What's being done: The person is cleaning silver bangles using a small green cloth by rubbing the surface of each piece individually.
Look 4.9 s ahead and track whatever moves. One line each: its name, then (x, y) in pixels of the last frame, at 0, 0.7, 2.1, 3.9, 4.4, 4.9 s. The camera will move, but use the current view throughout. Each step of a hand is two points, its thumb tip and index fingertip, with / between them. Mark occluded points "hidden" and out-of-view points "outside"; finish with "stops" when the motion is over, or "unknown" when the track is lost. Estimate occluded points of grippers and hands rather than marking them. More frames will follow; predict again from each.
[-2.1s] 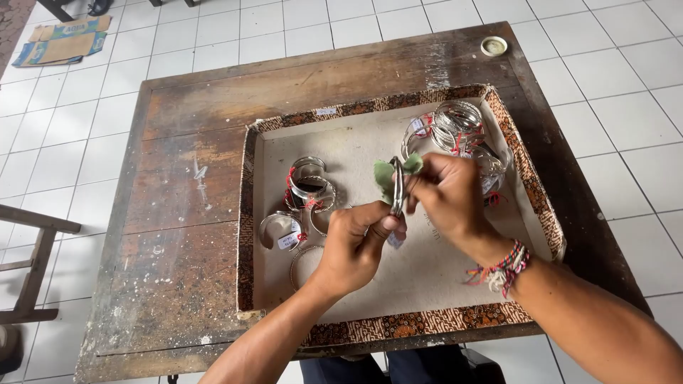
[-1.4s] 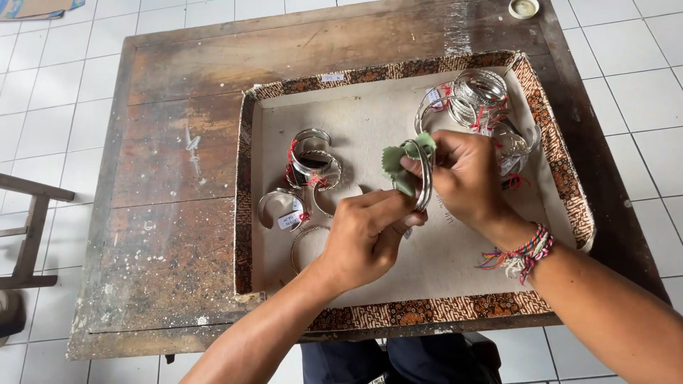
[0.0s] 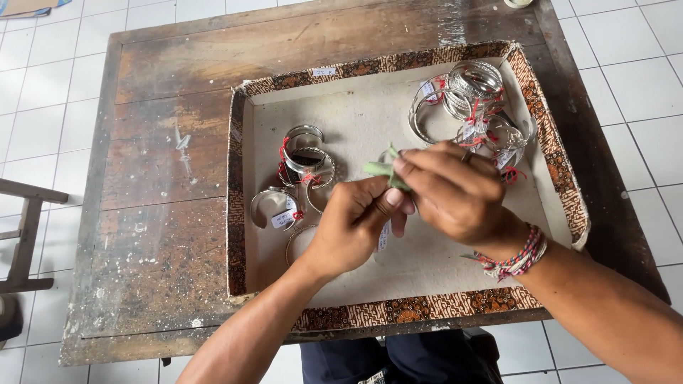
small green polishing cloth: (386, 170) (409, 145) (413, 195) (398, 186) (397, 190) (394, 200)
tied set of thin silver bangles: (393, 185) (403, 166) (386, 183) (376, 164) (373, 170) (367, 185)
left hand: (402, 187)/(409, 211) (404, 190)/(411, 192) (373, 172)/(380, 189) unknown
right hand: (405, 163)/(392, 167) (415, 137)/(419, 137) (405, 179)/(403, 193) (395, 174)/(402, 190) (395, 177)/(400, 187) (395, 187)/(393, 196)

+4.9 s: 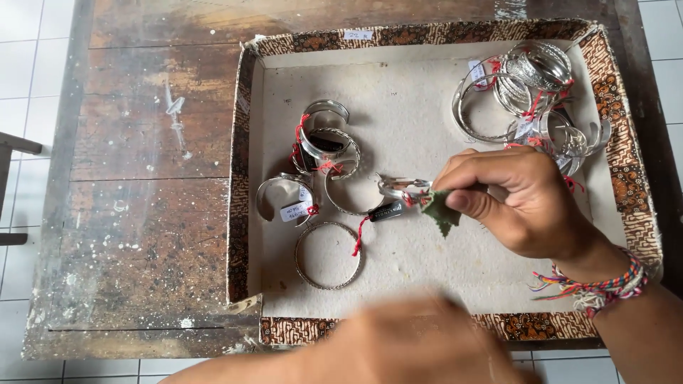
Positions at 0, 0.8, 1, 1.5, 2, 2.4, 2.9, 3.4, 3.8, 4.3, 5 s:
small green polishing cloth: (440, 211) (469, 234) (451, 227) (454, 234) (495, 231) (471, 230) (458, 229) (490, 257) (470, 239) (469, 248) (479, 251)
tied set of thin silver bangles: (408, 189) (432, 208) (420, 200) (422, 195) (443, 209) (428, 203) (425, 197) (443, 230) (430, 211) (436, 211) (444, 229)
left hand: (509, 382)/(537, 370) (429, 225)/(428, 245) (430, 217)/(431, 235) (422, 224)/(435, 236) (399, 225)/(426, 185) (443, 232)/(436, 224) (435, 222)/(428, 237) (432, 249)/(435, 266) (448, 244)/(438, 251) (449, 245)/(440, 254) (443, 252)/(433, 266)
right hand: (447, 198)/(436, 205) (481, 223)/(470, 236) (451, 227)/(454, 233) (451, 231)/(461, 238) (509, 220)/(488, 234) (476, 217)/(465, 233) (447, 223)/(464, 229) (505, 252)/(494, 265) (470, 234)/(474, 239) (469, 243)/(472, 250) (479, 247)/(483, 254)

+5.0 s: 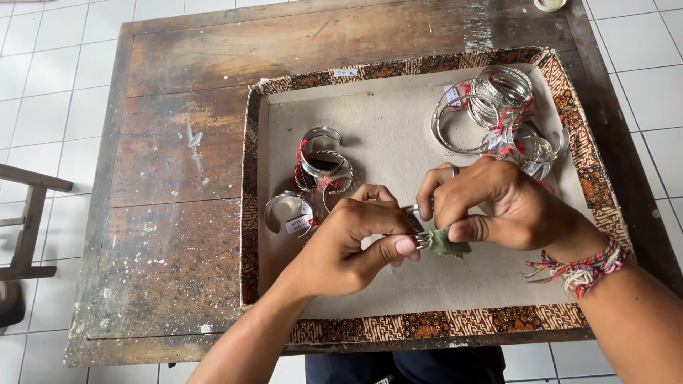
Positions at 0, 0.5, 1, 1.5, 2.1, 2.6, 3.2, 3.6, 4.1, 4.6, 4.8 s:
small green polishing cloth: (447, 244) (459, 256) (451, 246) (439, 224) (446, 237) (442, 253) (441, 238) (441, 242) (440, 243) (446, 244) (446, 246)
tied set of thin silver bangles: (417, 227) (424, 237) (416, 233) (405, 217) (411, 224) (417, 224) (412, 216) (411, 218) (410, 217) (413, 226) (412, 225)
left hand: (414, 245)/(413, 261) (415, 263)/(415, 274) (414, 244)/(406, 255) (417, 231)/(402, 245) (408, 236)/(411, 249) (422, 243)/(411, 263) (416, 229)/(410, 243) (420, 232)/(413, 243) (421, 234)/(412, 247) (414, 243)/(404, 261) (411, 239)/(403, 258)
right hand: (443, 239)/(453, 248) (464, 251)/(471, 263) (456, 247)/(455, 242) (443, 216)/(439, 222) (447, 234)/(448, 238) (434, 249)/(446, 256) (420, 229)/(433, 242) (418, 229)/(429, 242) (418, 232)/(427, 246) (437, 238)/(449, 251) (435, 238)/(448, 252)

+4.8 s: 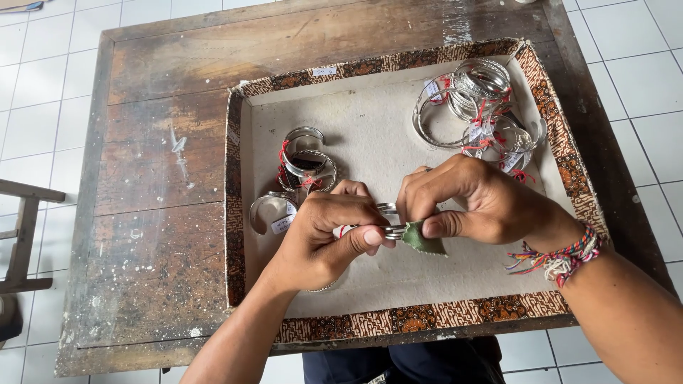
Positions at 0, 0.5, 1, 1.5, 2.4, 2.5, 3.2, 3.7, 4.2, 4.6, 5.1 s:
small green polishing cloth: (423, 240) (427, 237) (427, 237) (433, 228) (426, 233) (421, 232) stops
left hand: (388, 235)/(384, 254) (378, 238)/(379, 255) (389, 242)/(384, 260) (384, 230)/(385, 249) (395, 241)/(389, 251) (400, 237)/(391, 250) (400, 227)/(394, 245) stops
right hand: (411, 233)/(426, 246) (420, 228)/(430, 244) (419, 231)/(430, 245) (426, 223)/(437, 238) (412, 228)/(427, 241) (404, 226)/(422, 237) (395, 219)/(415, 234) stops

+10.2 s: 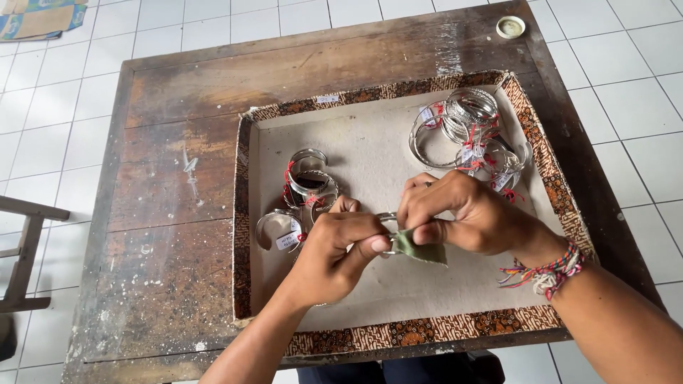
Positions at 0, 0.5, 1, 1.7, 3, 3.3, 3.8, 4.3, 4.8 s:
left hand: (390, 240)/(383, 260) (388, 235)/(386, 249) (392, 245)/(390, 250) (393, 236)/(387, 252) (392, 240)/(382, 259) (393, 245)/(385, 264) (395, 245)/(390, 256) (389, 241)/(388, 259) (372, 241)/(378, 267)
right hand: (405, 238)/(415, 253) (397, 231)/(408, 248) (405, 231)/(414, 247) (396, 233)/(413, 247) (401, 239)/(415, 245) (400, 239)/(415, 254) (400, 234)/(411, 247) (410, 230)/(419, 248) (427, 234)/(427, 253)

